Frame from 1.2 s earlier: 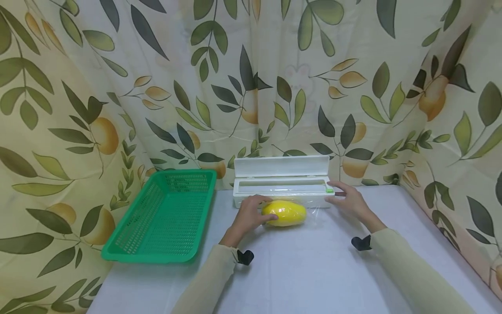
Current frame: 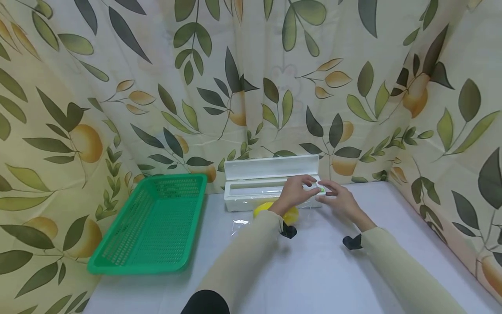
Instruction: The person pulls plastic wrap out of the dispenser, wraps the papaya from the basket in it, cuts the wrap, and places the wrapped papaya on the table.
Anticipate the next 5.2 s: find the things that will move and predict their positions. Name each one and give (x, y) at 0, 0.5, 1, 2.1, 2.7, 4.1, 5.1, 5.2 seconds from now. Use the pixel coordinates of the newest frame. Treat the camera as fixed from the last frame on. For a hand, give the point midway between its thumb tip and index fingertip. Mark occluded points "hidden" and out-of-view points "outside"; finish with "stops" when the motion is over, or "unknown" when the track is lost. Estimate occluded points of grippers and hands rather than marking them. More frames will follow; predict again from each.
green slide cutter tab: (322, 191) (321, 191) (321, 191) (318, 192) (300, 193) (274, 192) (246, 194) (244, 194)
left hand: (327, 185) (333, 186) (331, 189) (326, 192) (309, 192) (285, 193) (257, 194) (256, 194)

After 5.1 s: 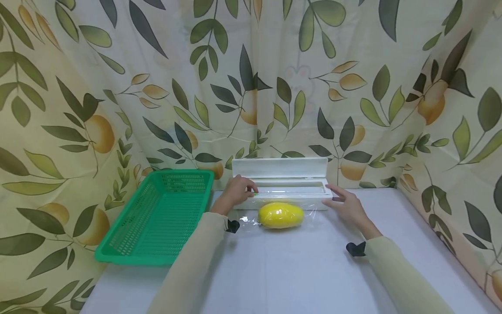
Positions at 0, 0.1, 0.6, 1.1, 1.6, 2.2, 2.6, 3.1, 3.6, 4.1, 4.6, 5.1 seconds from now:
yellow papaya: (281, 215) (281, 215) (281, 215) (281, 215) (281, 215) (281, 215) (281, 215) (282, 225) stops
clear plastic wrap sheet: (281, 212) (281, 212) (281, 212) (281, 212) (281, 212) (282, 216) (283, 220) (280, 222) (279, 223) (281, 227) stops
green slide cutter tab: (253, 193) (251, 193) hidden hidden hidden (234, 193) stops
left hand: (264, 194) (263, 194) (246, 194) (246, 193) (252, 194) (252, 195) (253, 199) (250, 208) (248, 214) (248, 225) stops
right hand: (333, 191) (333, 192) (333, 191) (333, 192) (331, 197) (331, 201) (333, 204) (337, 207) (336, 220) (338, 230) stops

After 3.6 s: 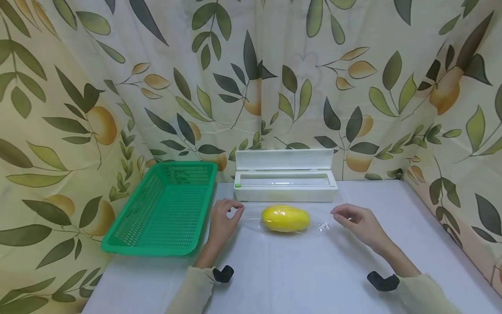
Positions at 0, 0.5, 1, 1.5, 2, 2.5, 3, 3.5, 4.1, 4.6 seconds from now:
left hand: (252, 207) (253, 218) (254, 216) (253, 214) (253, 214) (254, 215) (253, 216) (252, 216) (259, 209) (283, 208)
right hand: (341, 213) (343, 223) (341, 221) (339, 222) (335, 225) (333, 228) (337, 225) (340, 218) (330, 207) (309, 198)

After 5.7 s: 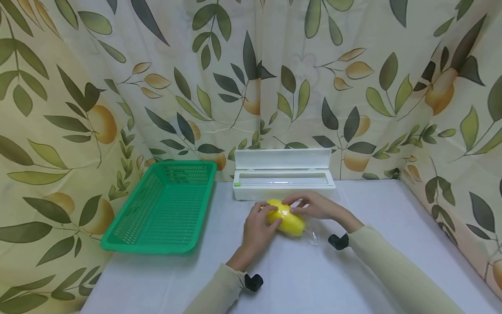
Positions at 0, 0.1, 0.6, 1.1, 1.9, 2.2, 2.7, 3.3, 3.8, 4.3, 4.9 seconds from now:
yellow papaya: (285, 218) (284, 218) (282, 223) (286, 232) stops
clear plastic wrap sheet: (288, 221) (286, 222) (284, 227) (286, 236) (287, 236) (287, 236) (287, 235) stops
left hand: (288, 214) (286, 214) (285, 220) (288, 228) (286, 236) (287, 249) (291, 255) (294, 248) (290, 240) (292, 234) (293, 237)
right hand: (295, 208) (296, 208) (297, 217) (301, 227) (308, 238) (308, 256) (307, 256) (305, 241) (302, 239) stops

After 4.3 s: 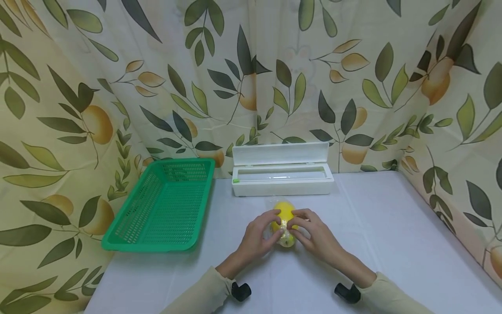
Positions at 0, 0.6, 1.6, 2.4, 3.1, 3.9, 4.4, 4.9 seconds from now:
left hand: (291, 229) (292, 232) (294, 229) (293, 230) (294, 222) (294, 221) (298, 215) (297, 216)
right hand: (298, 231) (299, 232) (301, 226) (299, 228) (300, 224) (301, 222) (313, 210) (316, 209)

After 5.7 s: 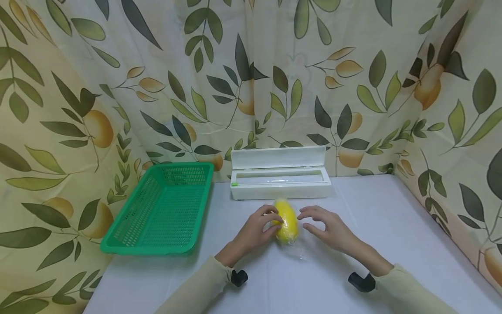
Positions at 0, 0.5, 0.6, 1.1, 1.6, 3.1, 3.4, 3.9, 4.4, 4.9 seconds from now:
left hand: (291, 224) (279, 229) (281, 232) (286, 232) (289, 226) (295, 218) (294, 217) (291, 220) (292, 218) (291, 216)
right hand: (309, 222) (302, 237) (302, 240) (299, 237) (303, 226) (297, 218) (295, 217) (299, 221) (298, 220) (297, 217)

